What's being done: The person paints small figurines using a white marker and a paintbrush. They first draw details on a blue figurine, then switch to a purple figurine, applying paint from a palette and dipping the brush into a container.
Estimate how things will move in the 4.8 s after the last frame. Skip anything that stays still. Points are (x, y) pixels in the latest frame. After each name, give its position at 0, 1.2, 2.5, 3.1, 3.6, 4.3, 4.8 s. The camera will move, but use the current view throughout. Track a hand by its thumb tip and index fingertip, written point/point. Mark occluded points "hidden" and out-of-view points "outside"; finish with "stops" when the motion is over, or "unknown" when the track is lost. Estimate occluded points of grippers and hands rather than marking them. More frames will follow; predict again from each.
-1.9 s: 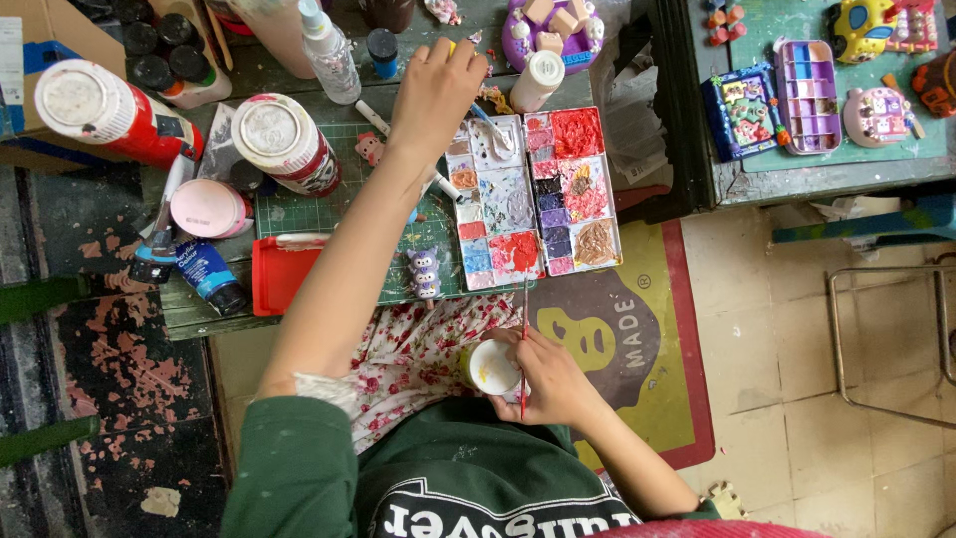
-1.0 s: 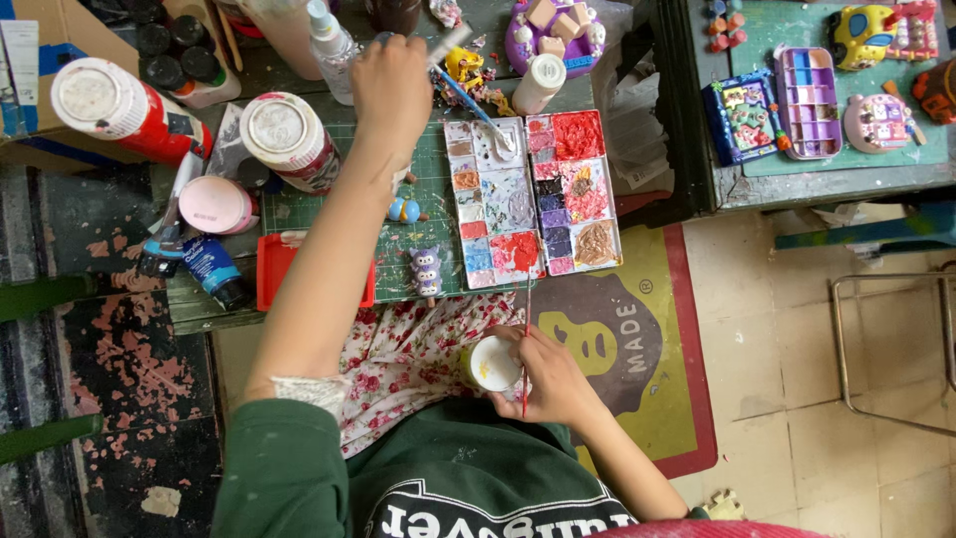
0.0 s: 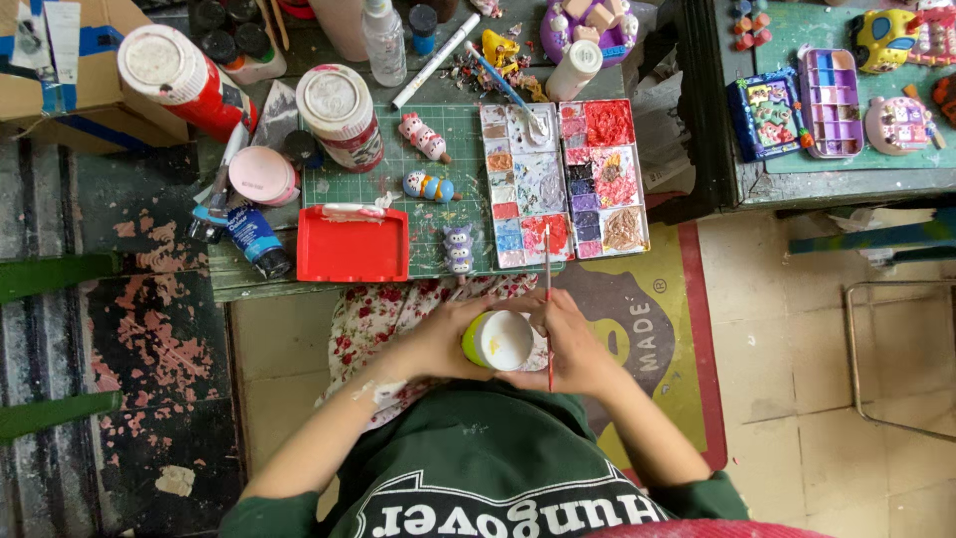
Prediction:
neon yellow paint jar: (484, 339) (404, 348) (382, 340) stops
white jar lid: (506, 339) (458, 312) (380, 299) stops
thin red paintbrush: (548, 311) (493, 245) outside hidden hidden hidden hidden
left hand: (494, 376)/(506, 307) (413, 348)/(462, 343) (400, 352)/(403, 300) stops
right hand: (503, 371)/(532, 324) (492, 321)/(483, 285) outside outside outside outside outside

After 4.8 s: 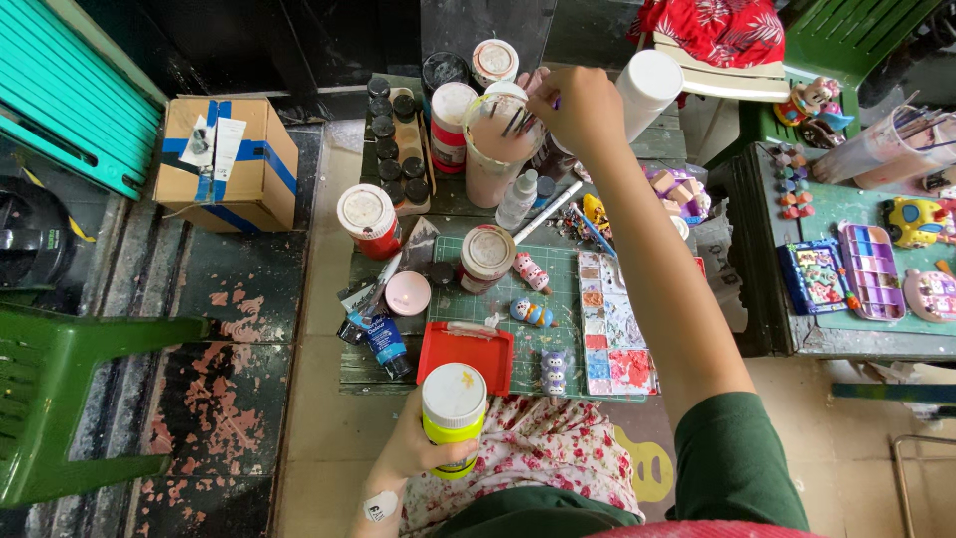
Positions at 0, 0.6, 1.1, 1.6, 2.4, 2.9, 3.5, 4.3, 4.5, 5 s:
neon yellow paint jar: (453, 438) (451, 436) (455, 412) (506, 433) (464, 455) (484, 465) (497, 467) (480, 452) stops
white jar lid: (454, 393) (451, 391) (463, 382) (536, 425) (553, 450) (517, 427) (496, 408) (494, 405) stops
long dark purple paintbrush: (538, 111) (573, 65) (645, 129) (542, 341) (613, 409) (568, 378) (632, 501) (613, 503) (605, 490) (613, 450)
left hand: (471, 448)/(473, 399) (469, 447)/(468, 395) (488, 421)/(466, 371) (537, 460)/(514, 390) (474, 498)/(491, 432) (491, 510)/(503, 442) (511, 483)/(508, 429) (510, 469)/(508, 420) (507, 471)/(507, 420) (502, 473)/(506, 418)
right hand: (535, 99)/(541, 94) (616, 17)/(619, 11) (678, 154)/(664, 148) (534, 470)/(555, 411) (546, 473)/(579, 465) (569, 463)/(584, 444) (695, 529)/(675, 510) (621, 527)/(621, 504) (616, 500)/(615, 490) (664, 449)/(648, 448)

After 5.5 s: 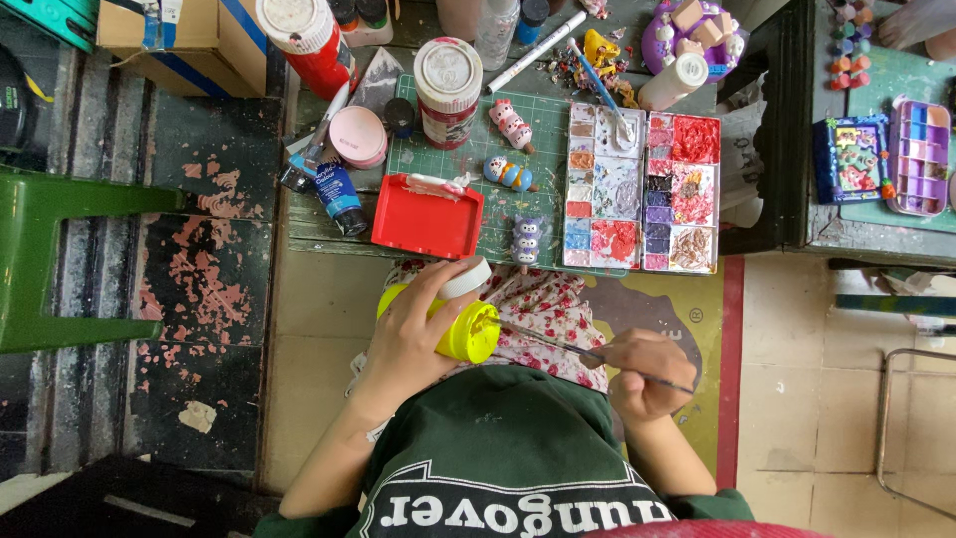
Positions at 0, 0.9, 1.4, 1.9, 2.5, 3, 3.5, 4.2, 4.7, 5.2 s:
neon yellow paint jar: (448, 324) (448, 327) (460, 332) (469, 340) (466, 337) (468, 338) (465, 336) (459, 321) stops
long dark purple paintbrush: (589, 353) (572, 301) (585, 296) (662, 127) (656, 118) (658, 125) (662, 119) (618, 231) (593, 296) (597, 324)
right hand: (626, 376)/(618, 356) (622, 276)/(600, 286) (672, 267)/(641, 281) (719, 111)/(694, 125) (702, 103)/(680, 116) (701, 111)/(681, 121) (723, 110)/(701, 119) (697, 206)/(672, 216) (639, 290)/(625, 291) (638, 331)/(632, 323)

